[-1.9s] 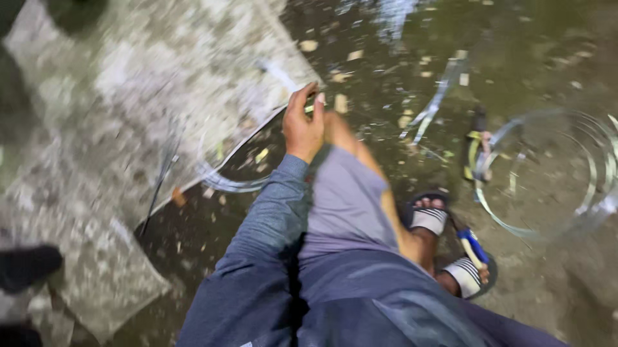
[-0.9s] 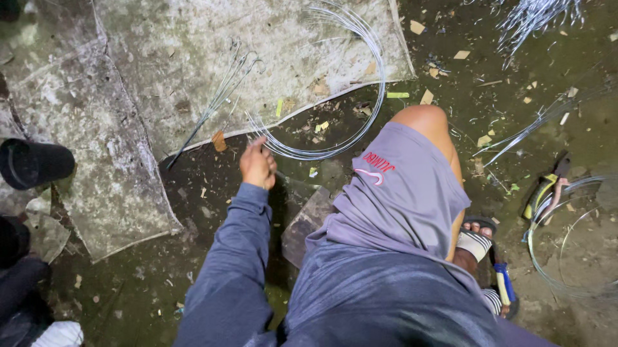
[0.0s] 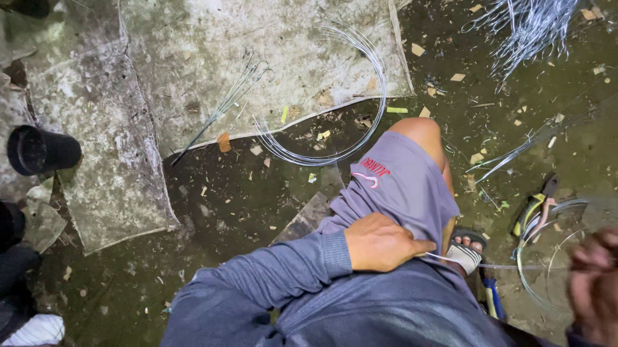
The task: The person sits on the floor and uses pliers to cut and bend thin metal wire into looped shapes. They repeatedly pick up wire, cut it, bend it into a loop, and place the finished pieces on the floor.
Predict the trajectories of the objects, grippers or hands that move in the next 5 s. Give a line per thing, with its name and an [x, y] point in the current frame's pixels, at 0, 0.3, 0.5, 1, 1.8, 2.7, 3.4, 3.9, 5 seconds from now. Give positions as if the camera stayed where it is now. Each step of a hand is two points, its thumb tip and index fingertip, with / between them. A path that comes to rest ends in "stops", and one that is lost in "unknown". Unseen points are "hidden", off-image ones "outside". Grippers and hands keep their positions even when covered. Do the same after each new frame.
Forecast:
single thin wire strand: [492, 266] [494, 276] [480, 292] [468, 280] [466, 304] outside outside outside [517, 176]
left hand: [409, 255]/[429, 249] [381, 235]/[396, 226] [358, 217]/[373, 196] [365, 153]/[376, 138] [588, 161]/outside outside outside outside outside
right hand: [612, 250]/[614, 235] outside [612, 271]/[608, 273] outside [562, 253]/[546, 229] [520, 251]/[527, 228] outside outside [557, 277]/[571, 277]

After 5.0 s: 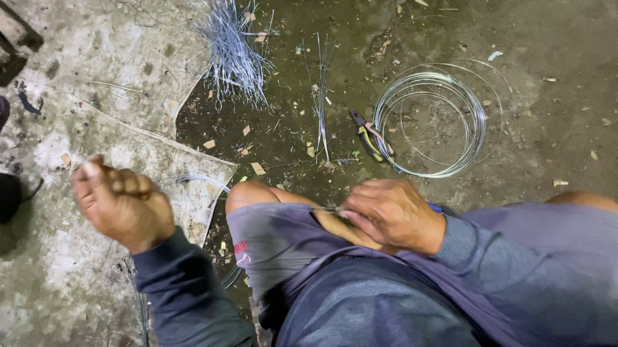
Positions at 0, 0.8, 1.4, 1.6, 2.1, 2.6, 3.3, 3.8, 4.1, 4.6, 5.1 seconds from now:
blue-handled pliers: [436, 209] [436, 209] [436, 209] [436, 209] [436, 209] [436, 209] [436, 209] [436, 209] [398, 207] [400, 150] [398, 163]
single thin wire strand: [261, 205] [235, 215] [241, 213] [291, 216] [277, 201] [382, 197] [414, 198] [410, 192] [398, 175] [379, 160] [384, 171]
left hand: [87, 167]/[100, 164] [85, 190]/[94, 187] [104, 186]/[113, 183] [146, 188]/[105, 188] [362, 214]/[362, 188] [373, 199]/[373, 206] [409, 201]/[412, 203] [403, 193]/[409, 193] [391, 179]/[397, 180] [372, 167]/[383, 166] [369, 178]/[385, 175]
right hand: [346, 218]/[350, 211] [351, 230]/[359, 224] [354, 232]/[363, 224] [355, 228]/[362, 222] [369, 217]/[368, 210] [394, 199]/[392, 199] [422, 195]/[435, 203] [409, 173]/[414, 174] [401, 216]/[404, 201] [398, 161]/[405, 159] [383, 170]/[386, 150]

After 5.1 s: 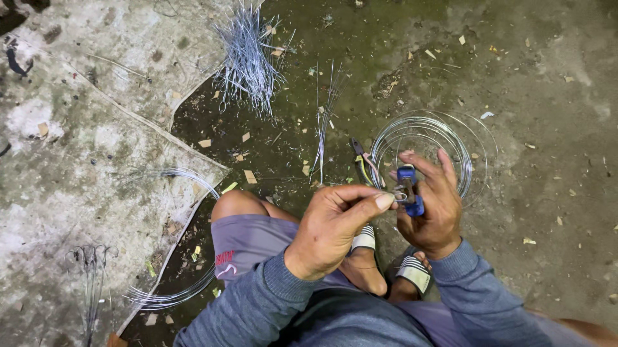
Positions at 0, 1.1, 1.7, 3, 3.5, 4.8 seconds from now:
blue-handled pliers: [408, 191] [408, 199] [405, 200] [405, 237] stops
single thin wire strand: [394, 197] [397, 207] [394, 205] [281, 114] [300, 182] [270, 113]
left hand: [384, 201]/[396, 201] [385, 214]/[392, 209] [384, 213]/[389, 211] [283, 115]/[288, 117] [274, 143]/[278, 144] [172, 98]/[180, 97]
right hand: [391, 196]/[396, 177] [396, 199]/[407, 186] [395, 201]/[404, 187] [403, 179]/[411, 174] [317, 198]/[315, 192] [416, 283]/[411, 275]

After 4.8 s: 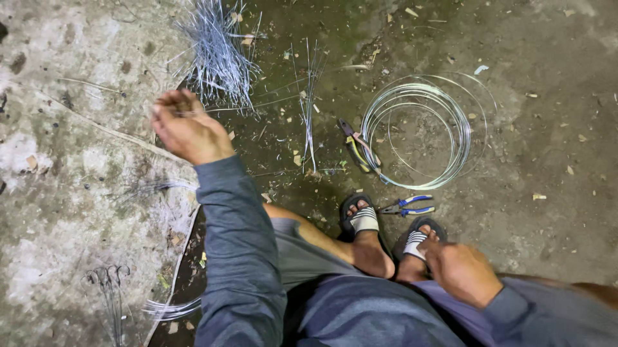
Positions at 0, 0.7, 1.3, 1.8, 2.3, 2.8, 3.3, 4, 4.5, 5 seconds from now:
single thin wire strand: [256, 104] [247, 30] [316, 108] hidden hidden hidden hidden hidden hidden hidden
single thin wire strand: hidden hidden hidden hidden hidden hidden [142, 331] [295, 196] [356, 117] [320, 122]
left hand: [153, 104]/[161, 102] [213, 29]/[219, 26] [313, 138]/[317, 135] [225, 191]/[217, 184] [240, 278]/[225, 275] [173, 319]/[151, 322] [149, 337]/[146, 327] [267, 209]/[275, 193] [209, 219]/[197, 215] [254, 252]/[241, 250]
right hand: [428, 258]/[422, 250] [419, 270]/[417, 259] [420, 256]/[416, 244] [430, 259]/[426, 247] [423, 249]/[422, 240] [421, 246]/[423, 236] [427, 248]/[429, 236] [330, 203]/[322, 187] [369, 151]/[369, 153] [354, 177]/[356, 166]

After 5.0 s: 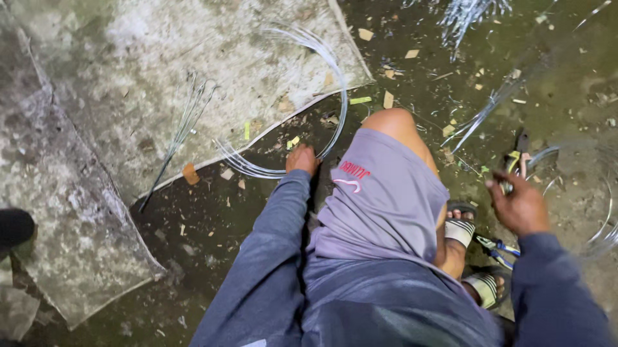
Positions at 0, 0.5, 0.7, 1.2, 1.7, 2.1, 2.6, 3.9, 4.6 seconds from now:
bundle of curved wire lengths: [327, 149] [320, 147] [314, 141] [321, 150] [318, 143] [319, 115] [607, 279] outside outside
single thin wire strand: [517, 101] [527, 82] [525, 77] [520, 80] [520, 79] [530, 86] hidden hidden hidden
left hand: [321, 159]/[310, 148] [316, 154]/[308, 148] [316, 155]/[308, 150] [318, 164]/[311, 159] [312, 152]/[309, 147] [316, 130]/[314, 120] [417, 258]/[440, 252] outside outside
right hand: [490, 183]/[498, 173] [490, 201]/[492, 193] [475, 196]/[478, 186] [473, 207]/[473, 198] [470, 204]/[471, 196] [464, 170]/[456, 155] outside [587, 249]/[585, 231] outside

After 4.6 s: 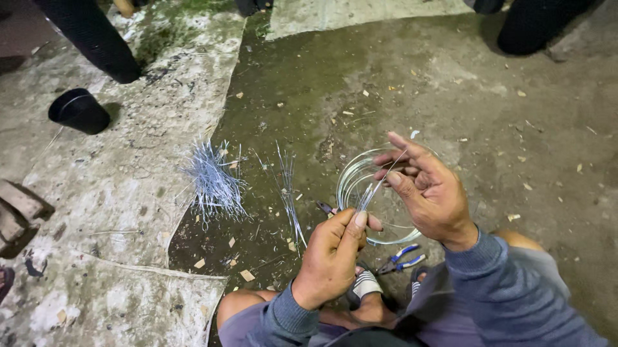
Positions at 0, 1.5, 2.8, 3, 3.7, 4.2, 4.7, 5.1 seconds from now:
bundle of curved wire lengths: [365, 200] [364, 218] [363, 259] [368, 269] [399, 315] [385, 300] [364, 326] [341, 225]
left hand: [363, 216]/[378, 232] [355, 229]/[369, 246] [187, 268]/[199, 273] [179, 297]/[191, 299] [224, 283]/[228, 284] [268, 215]/[277, 226] [308, 215]/[321, 219] [321, 210]/[333, 212]
right hand: [392, 177]/[389, 136] [369, 220]/[359, 204] [365, 190]/[359, 188] [377, 178]/[369, 176] [405, 182]/[397, 185] [413, 169]/[408, 175] [370, 211]/[371, 208] [354, 231]/[352, 223]

